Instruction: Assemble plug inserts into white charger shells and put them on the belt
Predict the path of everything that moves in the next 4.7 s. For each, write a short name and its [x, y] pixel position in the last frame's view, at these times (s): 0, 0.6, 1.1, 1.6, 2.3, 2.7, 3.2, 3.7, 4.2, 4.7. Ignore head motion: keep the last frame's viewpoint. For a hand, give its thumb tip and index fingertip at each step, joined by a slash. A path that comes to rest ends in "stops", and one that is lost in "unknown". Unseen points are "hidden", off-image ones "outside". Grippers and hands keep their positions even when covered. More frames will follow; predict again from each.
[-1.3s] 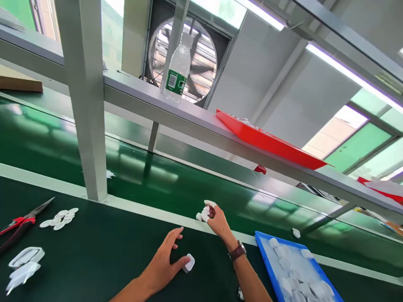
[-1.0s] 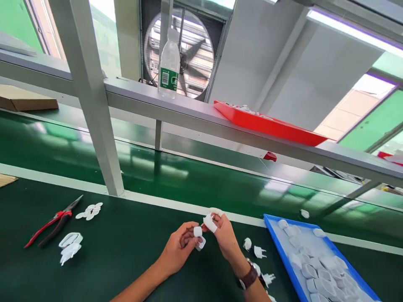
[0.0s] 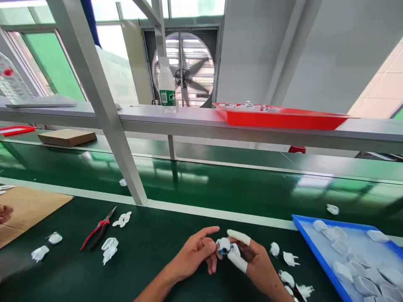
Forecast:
white charger shell: hidden [212, 239] [210, 241] [211, 239] [215, 240] [215, 242] [213, 240] [213, 237] [210, 238] [208, 201]
white plug insert: [227, 247] [229, 230] [219, 230] [217, 230] [220, 229] [224, 234] [218, 234] [219, 233] [213, 237] [214, 203]
left hand: [215, 244]/[220, 230] [210, 245]/[214, 234] [208, 245]/[215, 233] [208, 249]/[214, 237] [210, 251]/[217, 239] [212, 254]/[217, 242] [211, 255]/[218, 241] [214, 253]/[216, 241] [213, 254]/[215, 241] [202, 207]/[205, 200]
right hand: [232, 253]/[228, 234] [237, 249]/[230, 236] [230, 260]/[224, 242] [227, 263]/[222, 245] [226, 258]/[218, 242] [224, 258]/[219, 241] [222, 261]/[214, 245] [222, 256]/[217, 245] [218, 253]/[213, 251] [227, 254]/[221, 239]

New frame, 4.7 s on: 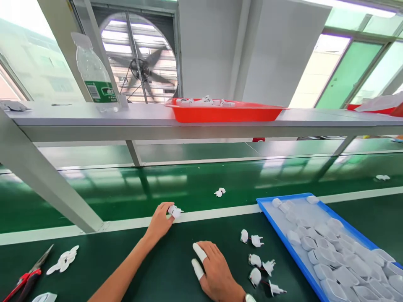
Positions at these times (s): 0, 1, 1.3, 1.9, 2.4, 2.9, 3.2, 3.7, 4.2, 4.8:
white charger shell: [173, 211] [92, 215] stops
white plug insert: [178, 212] [96, 211] [96, 211] [96, 211] [96, 211] [96, 211] [96, 211] [96, 211] [96, 211] hidden
white charger shell: hidden hidden [217, 223] [180, 267] [183, 275] [183, 275] [183, 275] [181, 264] [180, 259] [181, 265]
white plug insert: [220, 192] [220, 192] [220, 192] [176, 200] [143, 260] [164, 278] [167, 283] [181, 256] [171, 242] [167, 243]
left hand: [172, 216]/[176, 207] [184, 236]/[186, 229] [192, 244]/[193, 222] [186, 282]/[187, 253] [167, 255]/[170, 241] [183, 271]/[186, 253] [181, 276]/[187, 254] [184, 271]/[186, 254] [178, 264]/[183, 246] [179, 267]/[182, 254]

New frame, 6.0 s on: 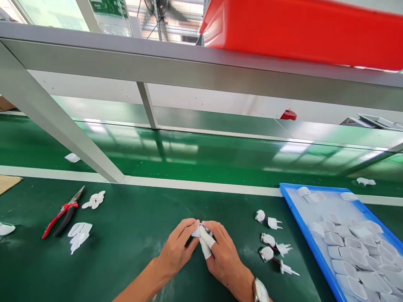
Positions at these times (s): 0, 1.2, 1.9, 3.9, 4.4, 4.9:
white charger shell: [196, 232] [198, 231] [181, 174] [131, 169] stops
white plug insert: [203, 231] [211, 239] [190, 174] [138, 168] stops
white charger shell: hidden hidden hidden hidden [199, 218] [188, 214]
white plug insert: [266, 220] [266, 220] [266, 220] [266, 220] [266, 220] [215, 226]
left hand: [195, 234]/[201, 225] [197, 235]/[201, 224] [184, 174]/[182, 171] unknown
right hand: [210, 242]/[198, 232] [207, 238]/[204, 225] [213, 236]/[210, 221] [317, 218]/[305, 209] [258, 226]/[246, 208] [223, 229]/[214, 211]

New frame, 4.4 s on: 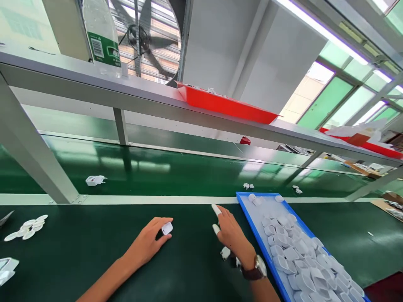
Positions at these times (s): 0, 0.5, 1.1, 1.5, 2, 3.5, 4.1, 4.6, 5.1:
white charger shell: [167, 228] [156, 226] [156, 226] [156, 226] [159, 231] [162, 234] stops
white plug insert: [227, 253] [181, 235] [168, 233] [178, 230] [176, 229] [168, 236] [170, 237] [168, 237] [172, 238]
left hand: [169, 233]/[174, 221] [178, 249]/[176, 226] [164, 239]/[170, 230] [163, 237]/[160, 215] [158, 234]/[162, 222] [158, 236]/[165, 224] [160, 239]/[167, 226] stops
right hand: [219, 228]/[209, 214] [189, 234]/[181, 218] [177, 237]/[170, 223] [181, 234]/[178, 222] [180, 233]/[179, 224] [175, 244]/[168, 237] [175, 244]/[167, 233] [171, 245]/[166, 230] [170, 242]/[165, 229]

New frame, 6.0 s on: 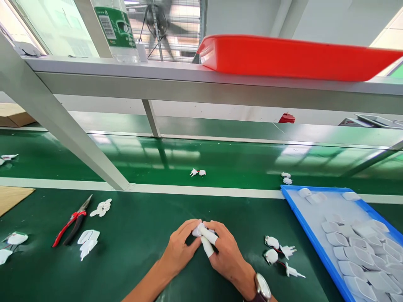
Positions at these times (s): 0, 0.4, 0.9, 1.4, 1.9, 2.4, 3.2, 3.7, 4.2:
white charger shell: [198, 231] [197, 231] [157, 172] [145, 171] stops
white plug insert: [206, 232] [203, 232] [162, 173] [150, 169] stops
white plug insert: [198, 173] [198, 173] [198, 173] [187, 172] [241, 235] [242, 242] stops
white charger shell: hidden hidden hidden hidden hidden [226, 210] [196, 231] hidden hidden
white plug insert: [286, 178] [286, 178] [286, 178] [286, 178] [286, 178] [286, 178] [215, 189] [194, 257] [203, 261]
left hand: [199, 233]/[203, 224] [199, 235]/[204, 225] [160, 173]/[160, 170] [178, 172]/[180, 166] [237, 232]/[238, 217] [230, 206]/[230, 201] [188, 218]/[188, 204] [204, 245]/[202, 220] [202, 242]/[203, 219]
right hand: [209, 238]/[201, 230] [209, 239]/[199, 230] [208, 241]/[200, 235] [217, 232]/[214, 222] [294, 192]/[298, 186] [228, 214]/[224, 196] [220, 188]/[218, 187] [208, 236]/[206, 235] [210, 239]/[204, 223]

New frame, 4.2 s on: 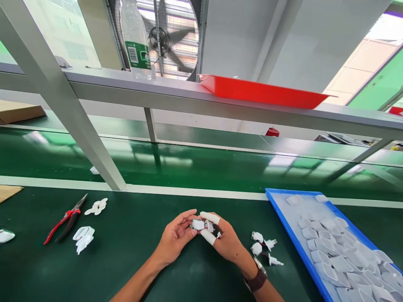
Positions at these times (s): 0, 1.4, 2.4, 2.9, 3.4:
white plug insert: [202, 226] [208, 208] [208, 208] [211, 206] [211, 210]
left hand: [197, 230]/[198, 212] [196, 228]/[201, 218] stops
right hand: [204, 230]/[199, 216] [213, 233]/[205, 226] [212, 232]/[203, 224] [209, 233]/[202, 220] [207, 234]/[201, 223]

